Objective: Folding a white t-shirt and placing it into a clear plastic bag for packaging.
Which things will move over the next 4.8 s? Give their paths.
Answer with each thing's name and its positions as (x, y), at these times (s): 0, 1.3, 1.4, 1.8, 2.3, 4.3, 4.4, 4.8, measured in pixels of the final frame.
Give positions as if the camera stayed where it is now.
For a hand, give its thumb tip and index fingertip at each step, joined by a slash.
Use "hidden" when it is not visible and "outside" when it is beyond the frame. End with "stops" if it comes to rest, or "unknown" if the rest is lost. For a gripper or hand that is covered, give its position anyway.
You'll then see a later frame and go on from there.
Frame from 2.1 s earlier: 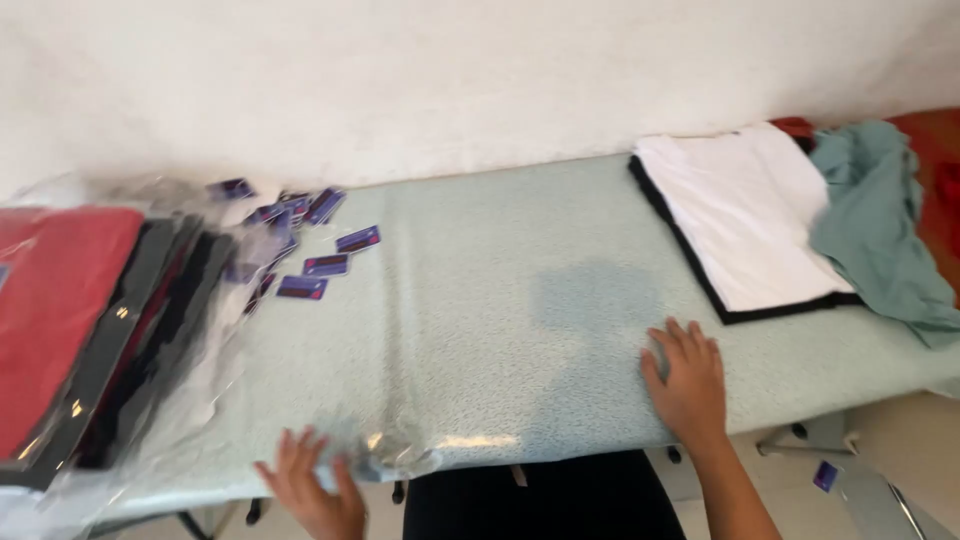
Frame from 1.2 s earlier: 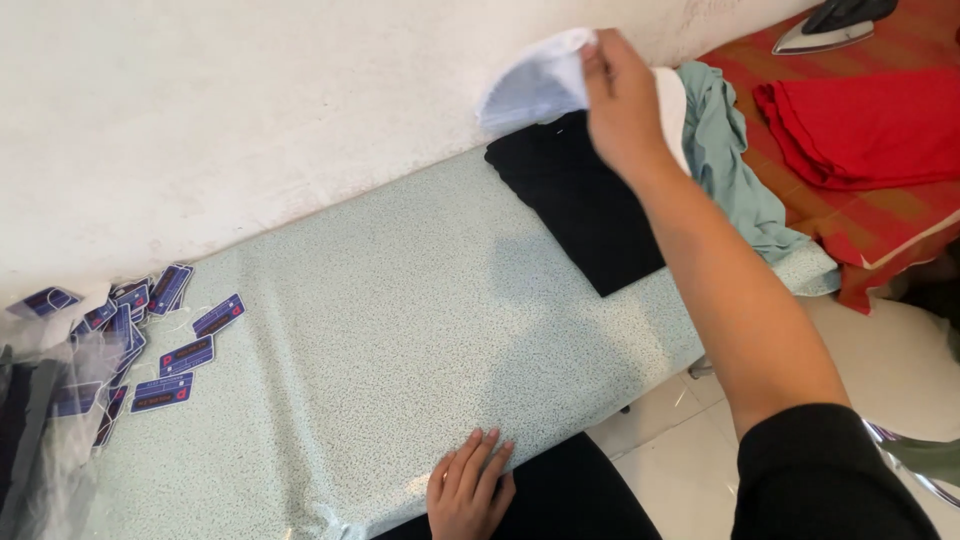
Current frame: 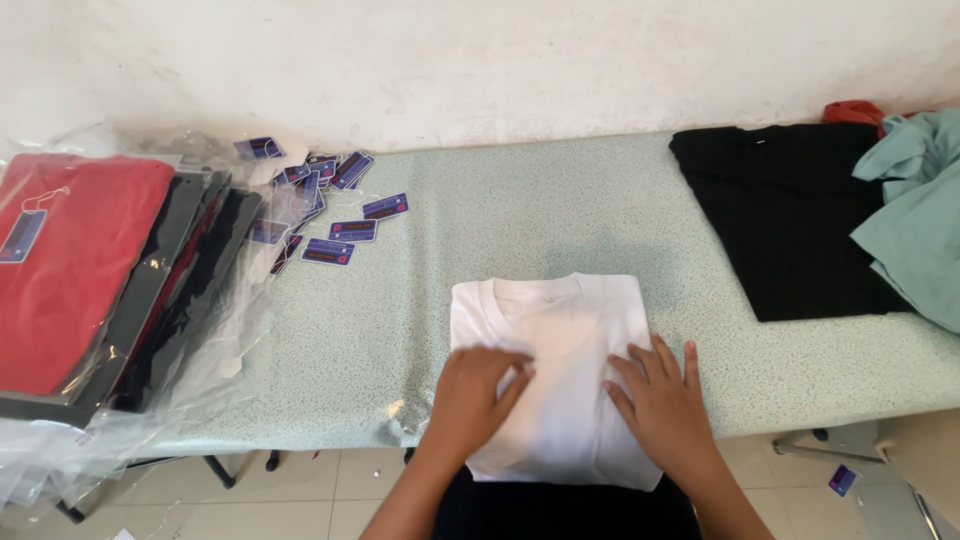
white t-shirt: (552, 375) (555, 389) (555, 388) (557, 389) (555, 390) (637, 231) (637, 251) (923, 19)
left hand: (532, 373)/(526, 369) (564, 332)/(550, 302) (562, 330)/(550, 300) (558, 324)/(546, 303) (555, 327)/(546, 301) outside (262, 40)/(252, 73) outside
right hand: (608, 387)/(612, 359) (571, 316)/(571, 300) stops

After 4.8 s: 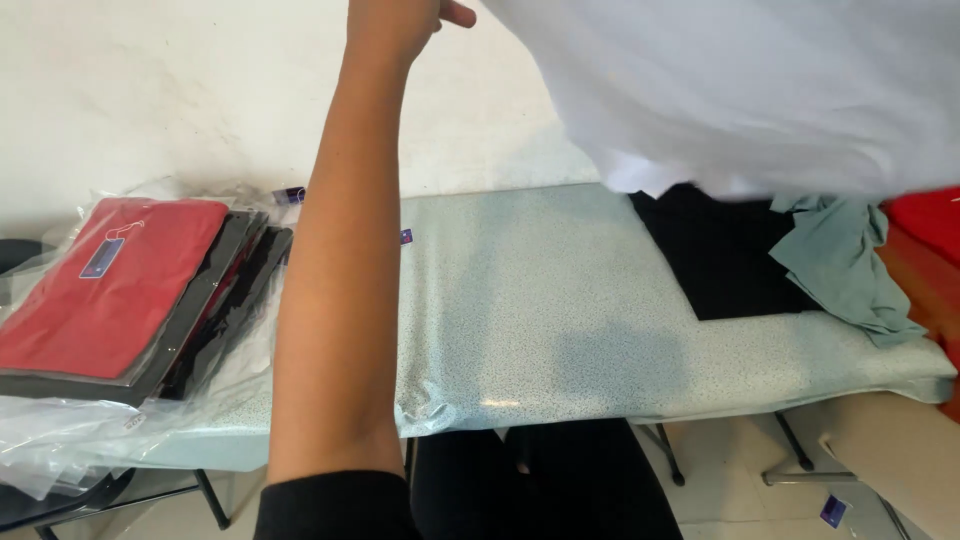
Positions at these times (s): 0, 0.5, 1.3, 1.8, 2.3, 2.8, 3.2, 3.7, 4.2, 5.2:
white t-shirt: (735, 90) (556, 310) (533, 353) (553, 351) (507, 308) (504, 313) (500, 289) (514, 297) (517, 320) (517, 310)
left hand: outside/(425, 10) (305, 214)/(282, 202) (447, 383)/(459, 359) (506, 315)/(504, 289) (423, 261)/(411, 243) (397, 295)/(376, 277) (404, 313)/(390, 290) (389, 393)/(377, 357) (419, 288)/(404, 278) (410, 293)/(387, 275)
right hand: (881, 113)/(864, 107) (518, 533)/(459, 506) (579, 359)/(595, 363) (606, 316)/(619, 297) (586, 260)/(594, 242) (638, 262)/(650, 261) (613, 253)/(618, 232) (660, 342)/(679, 309) (631, 286)/(640, 266) (689, 365)/(682, 348)

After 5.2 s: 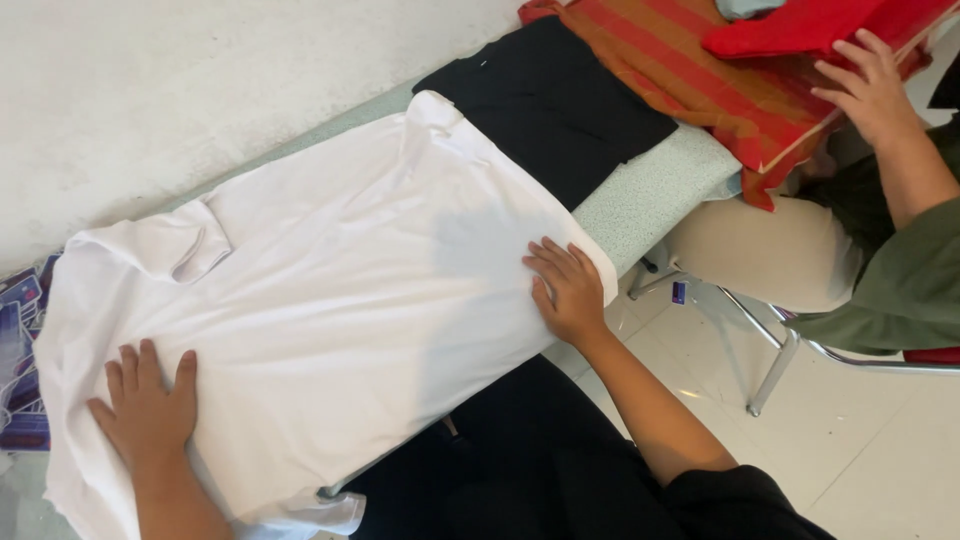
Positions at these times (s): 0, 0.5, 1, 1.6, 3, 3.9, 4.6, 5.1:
white t-shirt: (338, 307) (328, 319) (331, 317) (351, 348) (333, 325) (335, 324) (340, 346) (320, 345)
right hand: (537, 278)/(524, 261) (595, 261)/(599, 251) (597, 286)/(616, 275) (638, 297)/(631, 293) (425, 188)/(425, 158) (598, 278)/(605, 275) (633, 328)/(624, 310) (608, 216)/(607, 211)

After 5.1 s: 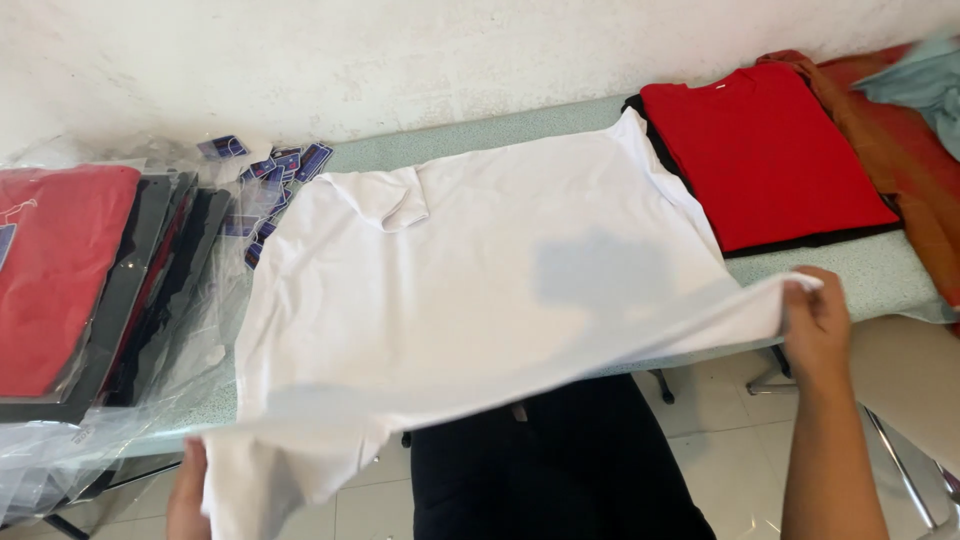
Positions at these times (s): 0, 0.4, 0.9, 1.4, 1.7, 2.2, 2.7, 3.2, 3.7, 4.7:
white t-shirt: (480, 285) (487, 265) (487, 268) (482, 270) (486, 271) (480, 270) (498, 275) (499, 277) (504, 276) (474, 285)
left hand: (197, 412)/(245, 405) (263, 301)/(280, 305) (263, 308)/(286, 306) (310, 383)/(297, 352) (405, 383)/(392, 358) (457, 381)/(448, 336) (454, 394)/(445, 353) (300, 378)/(286, 362) (310, 318)/(301, 321) (357, 353)/(330, 312)
right hand: (790, 283)/(790, 279) (737, 251)/(737, 251) (738, 250)/(747, 255) (719, 266)/(748, 250) (712, 279)/(722, 257) (736, 277)/(746, 257) (659, 306)/(677, 262) (492, 339)/(477, 317) (386, 334)/(375, 332) (475, 431)/(459, 386)

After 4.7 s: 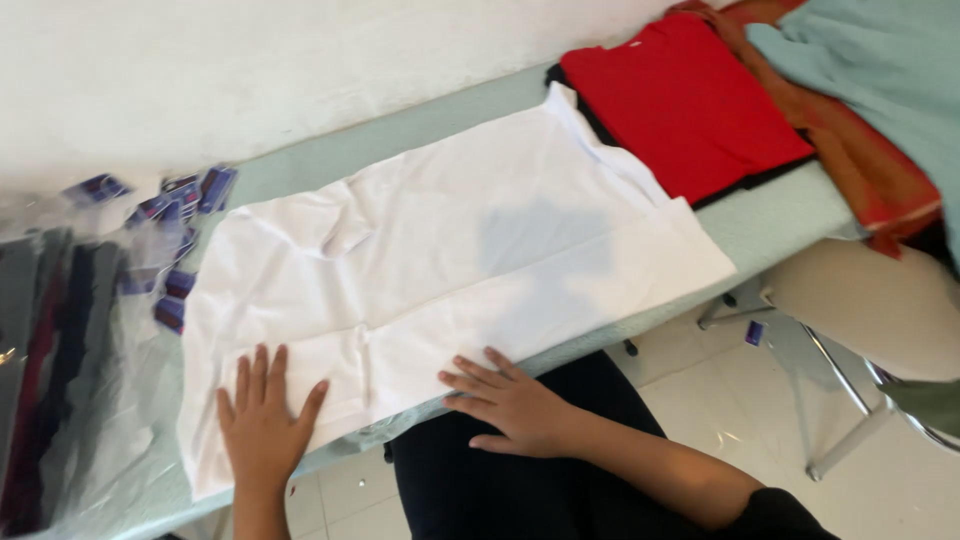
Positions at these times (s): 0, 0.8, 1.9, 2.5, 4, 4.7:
white t-shirt: (435, 285) (456, 286) (484, 292) (489, 263) (475, 299) (472, 297)
left hand: (323, 386)/(280, 348) (323, 413)/(283, 373) (238, 227)/(241, 232) (235, 158)/(218, 164) (208, 382)/(226, 335) (217, 353)/(233, 345)
right hand: (470, 438)/(443, 395) (593, 307)/(587, 260) (575, 129)/(579, 120) (589, 88)/(594, 92) (646, 166)/(632, 171) (568, 207)/(555, 203)

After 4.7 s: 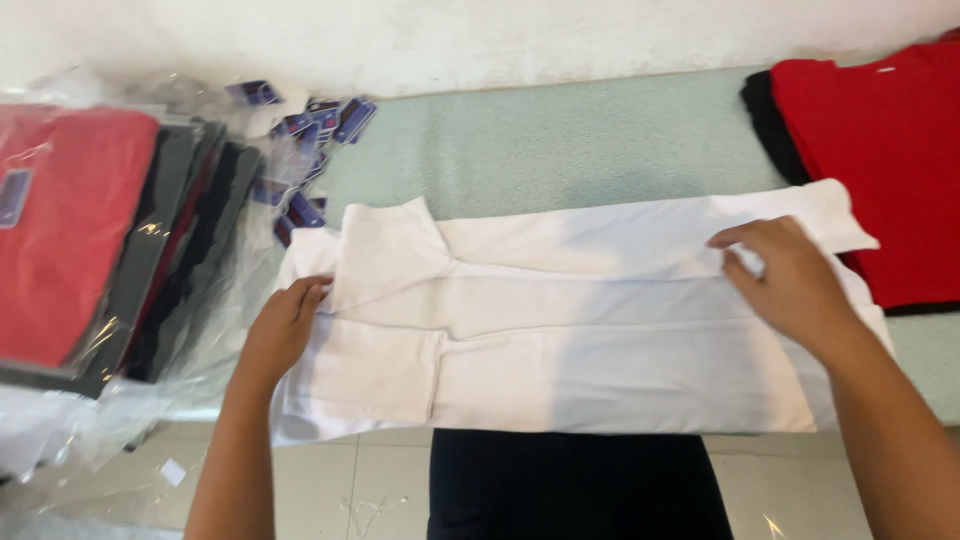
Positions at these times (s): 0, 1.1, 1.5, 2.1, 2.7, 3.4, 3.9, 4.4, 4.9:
white t-shirt: (570, 315) (575, 322) (578, 321) (566, 320) (569, 321) (571, 323) (553, 330) (544, 333) (544, 325)
left hand: (315, 288)/(330, 282) (322, 284)/(311, 261) (315, 294)/(287, 257) (386, 295)/(377, 258) (359, 257)/(335, 232) (377, 271)/(346, 236) (401, 274)/(373, 237) (601, 326)/(590, 269) (600, 325)/(590, 273)
right hand: (724, 261)/(709, 250) (431, 272)/(422, 257) (436, 288)/(424, 285) (413, 311)/(398, 284) (407, 328)/(395, 295) (430, 283)/(436, 242) (670, 258)/(675, 210) (811, 264)/(888, 218) (853, 251)/(884, 209)

